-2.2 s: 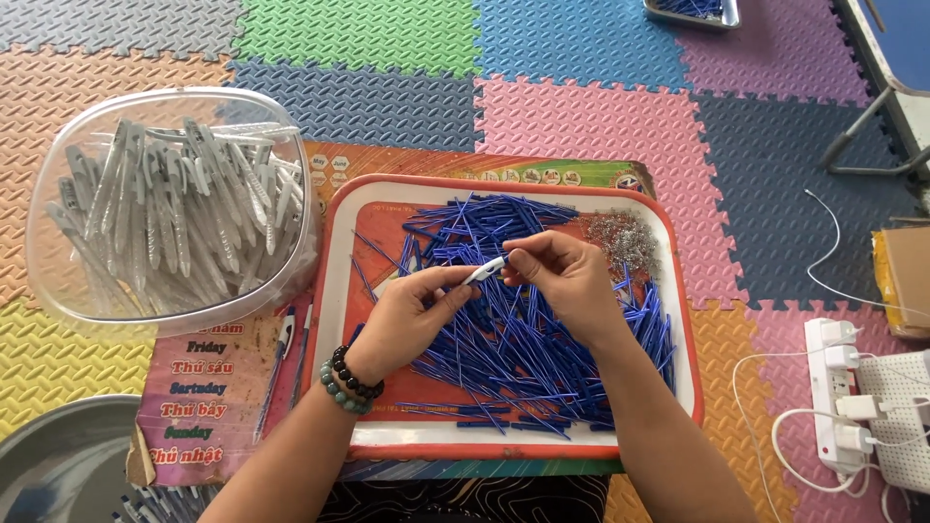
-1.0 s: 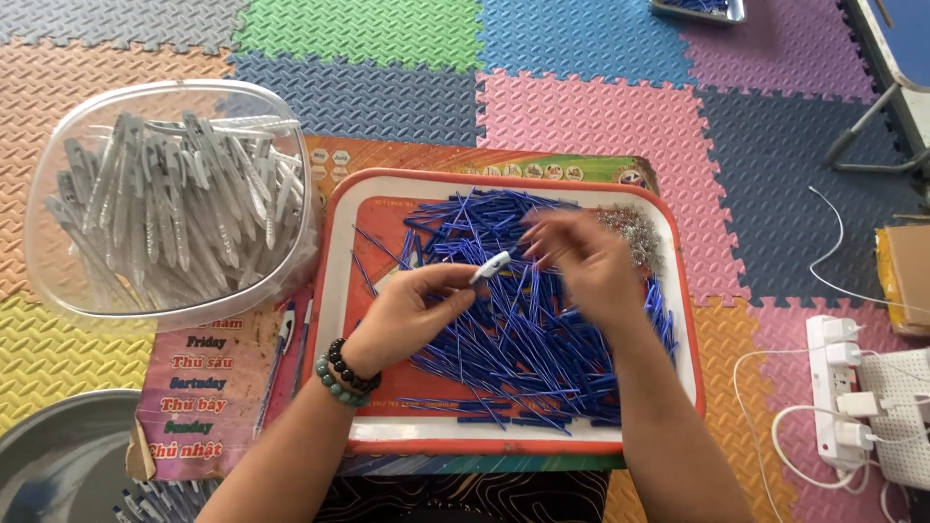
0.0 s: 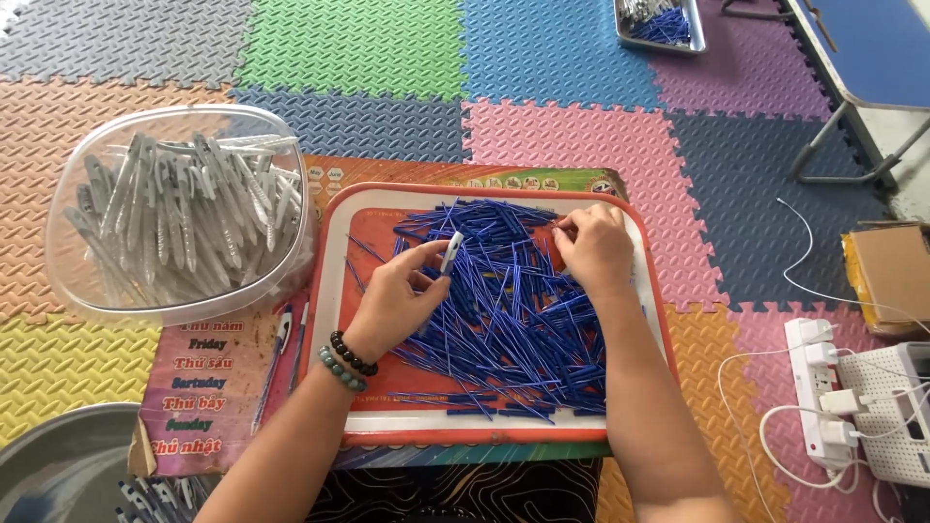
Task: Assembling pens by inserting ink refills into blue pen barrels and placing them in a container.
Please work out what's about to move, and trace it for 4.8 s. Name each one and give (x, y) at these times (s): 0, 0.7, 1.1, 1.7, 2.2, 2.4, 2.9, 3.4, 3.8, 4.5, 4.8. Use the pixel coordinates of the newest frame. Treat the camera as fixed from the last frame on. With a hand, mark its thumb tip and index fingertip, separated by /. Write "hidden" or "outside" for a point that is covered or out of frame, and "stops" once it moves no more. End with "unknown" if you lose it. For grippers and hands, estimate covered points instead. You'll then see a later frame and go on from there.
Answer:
clear pen barrel with grey clip: (445, 270) (272, 336) (285, 353) stops
clear pen barrel with grey clip: hidden hidden hidden hidden (483, 260) (492, 285) (492, 286) (473, 273) (478, 286) (493, 304) (489, 305)
left hand: (443, 285)/(445, 239) (273, 349)/(272, 310) (306, 328)/(299, 306) (255, 201)/(212, 193) (489, 260)/(492, 235) (495, 285)/(500, 247) (492, 289)/(500, 249) (476, 272)/(476, 235) (484, 283)/(488, 248) (496, 307)/(506, 270) (493, 303)/(506, 266)
right hand: (556, 235)/(564, 228) (560, 228)/(562, 210) (557, 226)/(558, 211) (552, 229)/(553, 213) (532, 220)/(534, 212) (523, 224)/(526, 216) (513, 242)/(520, 232) (531, 233)/(532, 237) (536, 234)/(535, 238) (585, 197)/(572, 204) (532, 225)/(522, 227)

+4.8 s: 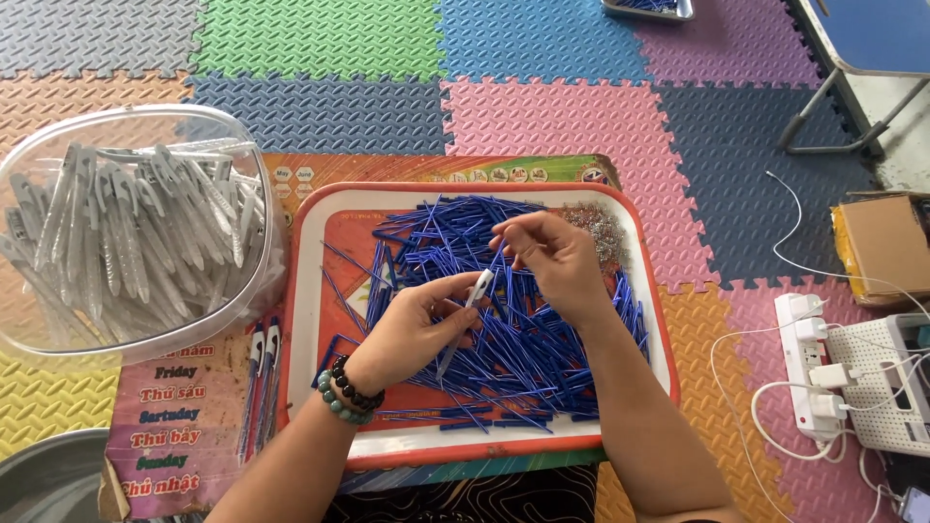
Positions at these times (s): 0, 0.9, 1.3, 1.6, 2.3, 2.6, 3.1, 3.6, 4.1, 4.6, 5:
clear pen barrel with grey clip: (465, 315) (440, 288) (452, 302) (456, 302) (450, 294) (447, 284) stops
short blue pen plunger: hidden hidden (503, 219) (490, 235) (486, 245) (488, 251) (491, 239) (488, 246) (490, 235) (491, 244) (486, 251)
left hand: (469, 314)/(482, 271) (441, 282)/(430, 220) (458, 299)/(465, 261) (463, 301)/(471, 265) (454, 293)/(465, 259) stops
right hand: (507, 229)/(497, 231) (496, 241)/(492, 223) (496, 229)/(509, 188) (489, 242)/(495, 206) (499, 239)/(494, 219) (501, 237)/(502, 228) (507, 229)/(501, 214) (507, 231)/(508, 218) (507, 215)/(502, 224) (504, 226)/(499, 229) (488, 234)/(492, 248)

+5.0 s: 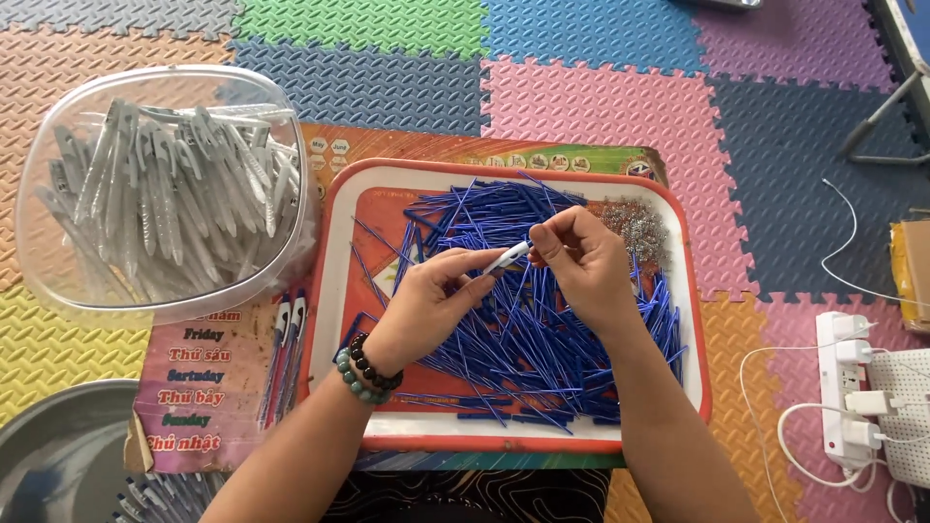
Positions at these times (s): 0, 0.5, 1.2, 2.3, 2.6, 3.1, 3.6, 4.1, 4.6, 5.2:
clear pen barrel with grey clip: (487, 272) (486, 273) (467, 256) hidden hidden hidden hidden hidden hidden hidden
clear pen barrel with grey clip: hidden hidden hidden hidden hidden hidden (506, 283) (490, 272) (485, 276) (510, 303)
left hand: (487, 279)/(501, 247) (488, 281)/(499, 248) (474, 261)/(474, 222) (267, 261)/(258, 255) (240, 117)/(212, 117) (404, 176)/(397, 156) (515, 287)/(518, 237) (496, 272)/(498, 221) (493, 274)/(492, 226) (519, 304)/(528, 256)
right hand: (535, 227)/(537, 241) (530, 231)/(530, 239) (577, 211)/(581, 208) (607, 213)/(609, 190) (602, 213)/(594, 195) (567, 204)/(574, 188) (530, 221)/(540, 213) (545, 214)/(543, 212) (533, 241)/(546, 245) (610, 187)/(619, 168)

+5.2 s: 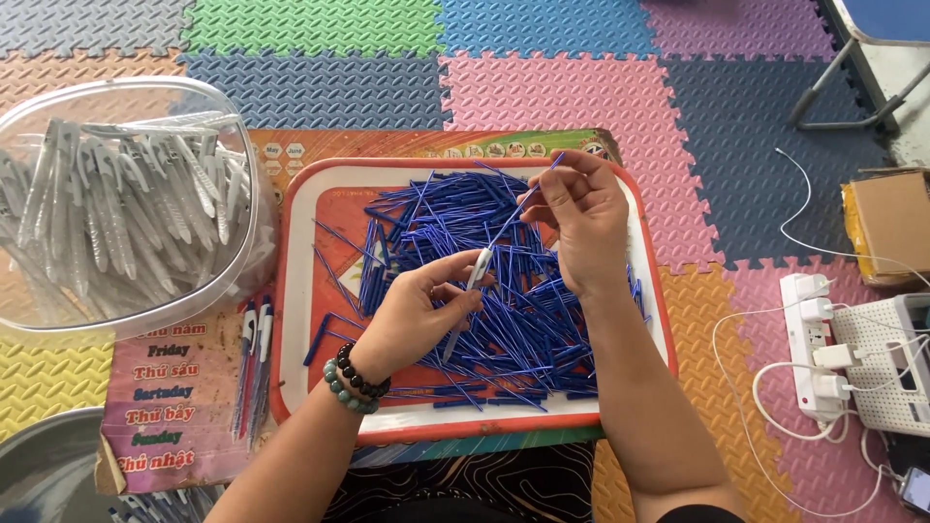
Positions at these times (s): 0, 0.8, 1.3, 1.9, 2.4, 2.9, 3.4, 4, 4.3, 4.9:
clear pen barrel with grey clip: (468, 296) (444, 276) (444, 279) (446, 280) (450, 283) (460, 289) (453, 276) (446, 271) stops
short blue pen plunger: hidden hidden hidden hidden (493, 217) (493, 221) (491, 226) (482, 233) (479, 236) hidden
left hand: (476, 297)/(481, 249) (449, 271)/(434, 204) (451, 277)/(444, 218) (451, 275)/(447, 227) (459, 280)/(456, 234) (467, 295)/(471, 250) (459, 274)/(466, 245) (451, 269)/(458, 244) stops
right hand: (552, 176)/(560, 157) (504, 206)/(505, 197) (509, 210)/(507, 207) (488, 250)/(500, 243) (490, 222)/(491, 189) (495, 215)/(500, 190) (495, 218)/(495, 196) (495, 217)/(483, 214) (487, 226)/(479, 222) (480, 231)/(478, 234)

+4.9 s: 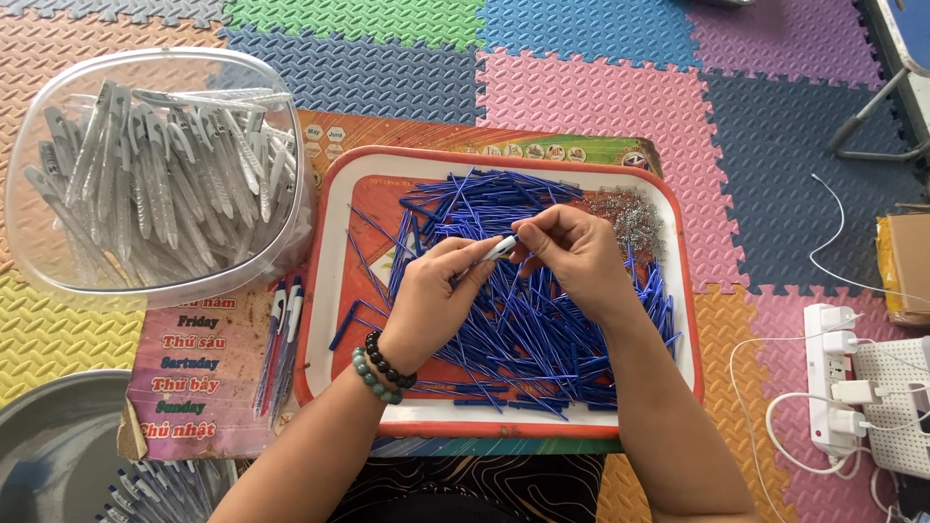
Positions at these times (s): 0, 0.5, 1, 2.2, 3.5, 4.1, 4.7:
clear pen barrel with grey clip: (482, 264) (486, 271) (487, 273) (500, 282) (257, 343) (267, 350) (267, 350)
left hand: (491, 262)/(499, 237) (480, 263)/(501, 248) (484, 267)/(498, 251) (498, 292)/(508, 257) (255, 348)/(253, 315) (179, 162)/(136, 168) (312, 179)/(321, 128)
right hand: (524, 227)/(520, 229) (520, 226)/(517, 235) (518, 234)/(516, 247) (538, 221)/(535, 227) (561, 206)/(562, 203) (642, 205)/(645, 203) (603, 193)/(613, 189)

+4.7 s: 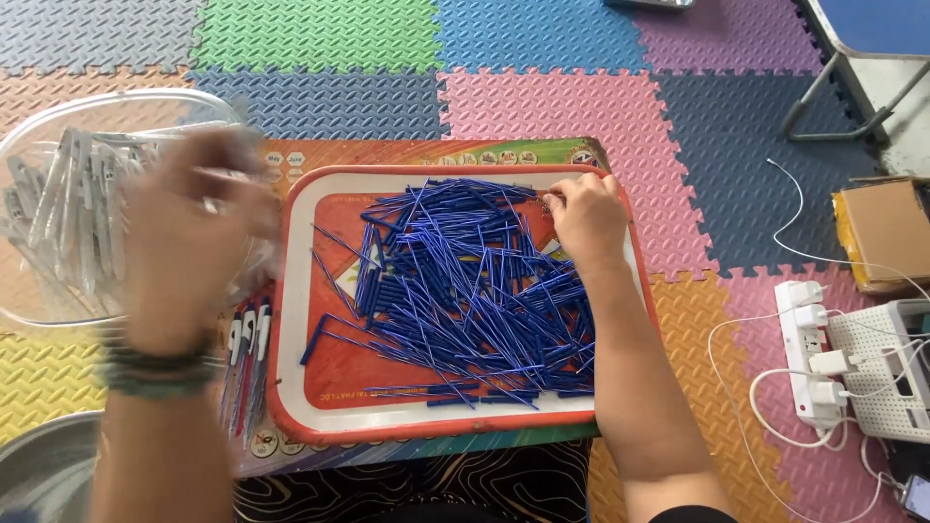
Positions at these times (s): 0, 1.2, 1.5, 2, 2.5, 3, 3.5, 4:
clear pen barrel with grey clip: (230, 177) (435, 272) (437, 276) (438, 276) (446, 281) (447, 280) (435, 271) (438, 280)
left hand: (255, 201)/(259, 154) (439, 268)/(439, 240) (443, 271)/(443, 245) (444, 273)/(444, 244) (452, 281)/(454, 244) (451, 285)/(455, 244) (443, 273)/(440, 233) (441, 282)/(445, 242)
right hand: (548, 194)/(557, 189) (554, 209)/(552, 200) (555, 202)/(553, 198) (517, 224)/(510, 212) (485, 210)/(494, 193) (463, 239)/(470, 232) (523, 217)/(530, 215) (521, 229)/(519, 218)

